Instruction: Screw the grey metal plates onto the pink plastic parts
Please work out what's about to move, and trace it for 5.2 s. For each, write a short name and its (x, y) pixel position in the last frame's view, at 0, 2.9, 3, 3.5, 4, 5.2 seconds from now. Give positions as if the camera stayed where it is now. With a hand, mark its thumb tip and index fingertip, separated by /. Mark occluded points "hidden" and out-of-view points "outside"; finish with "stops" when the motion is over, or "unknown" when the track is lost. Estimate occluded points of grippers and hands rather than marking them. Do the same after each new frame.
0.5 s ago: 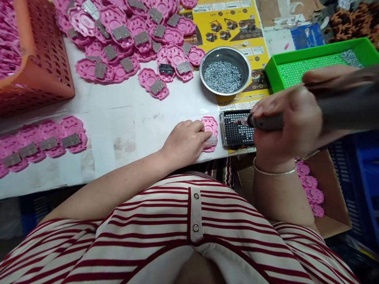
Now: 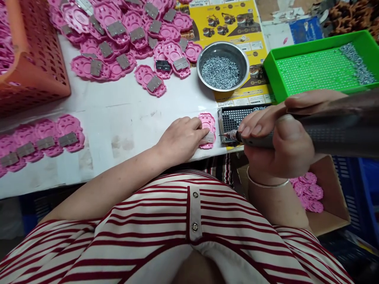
electric screwdriver: (317, 130) (322, 135) (315, 132) (295, 111) (295, 110) (290, 105)
right hand: (279, 115)/(279, 98) (265, 128)/(277, 100) (269, 130)/(285, 96) (243, 111)/(254, 90) (241, 111)/(233, 99) (236, 109)/(234, 94)

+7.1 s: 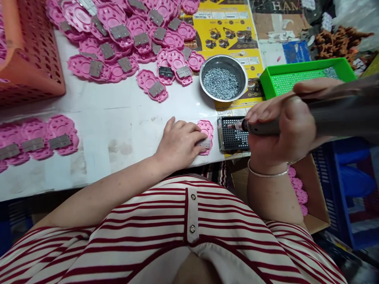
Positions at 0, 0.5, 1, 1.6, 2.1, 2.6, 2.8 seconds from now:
electric screwdriver: (320, 114) (316, 133) (311, 159) (290, 140) (303, 138) (321, 135) (330, 107)
left hand: (206, 145)/(207, 138) (212, 153)/(210, 152) (207, 150)/(208, 136) (204, 142)/(206, 138) (203, 142)/(205, 139) (204, 143)/(205, 139) (207, 144)/(205, 139)

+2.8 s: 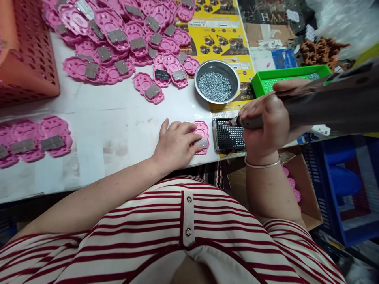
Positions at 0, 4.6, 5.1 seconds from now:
electric screwdriver: (311, 106) (276, 133) (278, 133)
left hand: (203, 145)/(201, 140) (199, 149)/(196, 149) (198, 147)/(197, 150)
right hand: (271, 96)/(276, 86) (224, 133)/(224, 112) unknown

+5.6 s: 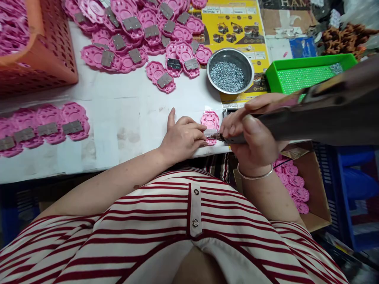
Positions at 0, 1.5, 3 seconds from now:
electric screwdriver: (302, 117) (304, 127) (295, 113)
right hand: (234, 121)/(238, 104) (256, 124)/(259, 119) (230, 114)/(232, 96)

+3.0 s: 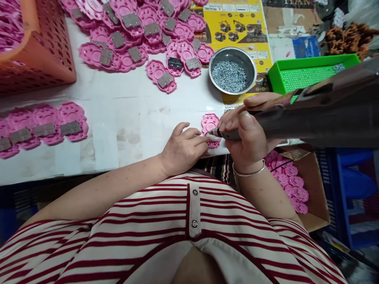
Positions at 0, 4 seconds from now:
electric screwdriver: (302, 117) outside
left hand: (211, 147)/(207, 148) (224, 154)/(222, 154)
right hand: (234, 117)/(236, 98) (374, 156)/(331, 153)

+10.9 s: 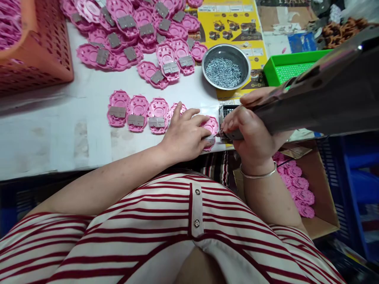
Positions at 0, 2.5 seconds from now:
electric screwdriver: (305, 101) (316, 103)
right hand: (236, 111)/(240, 97) (250, 106)/(254, 87)

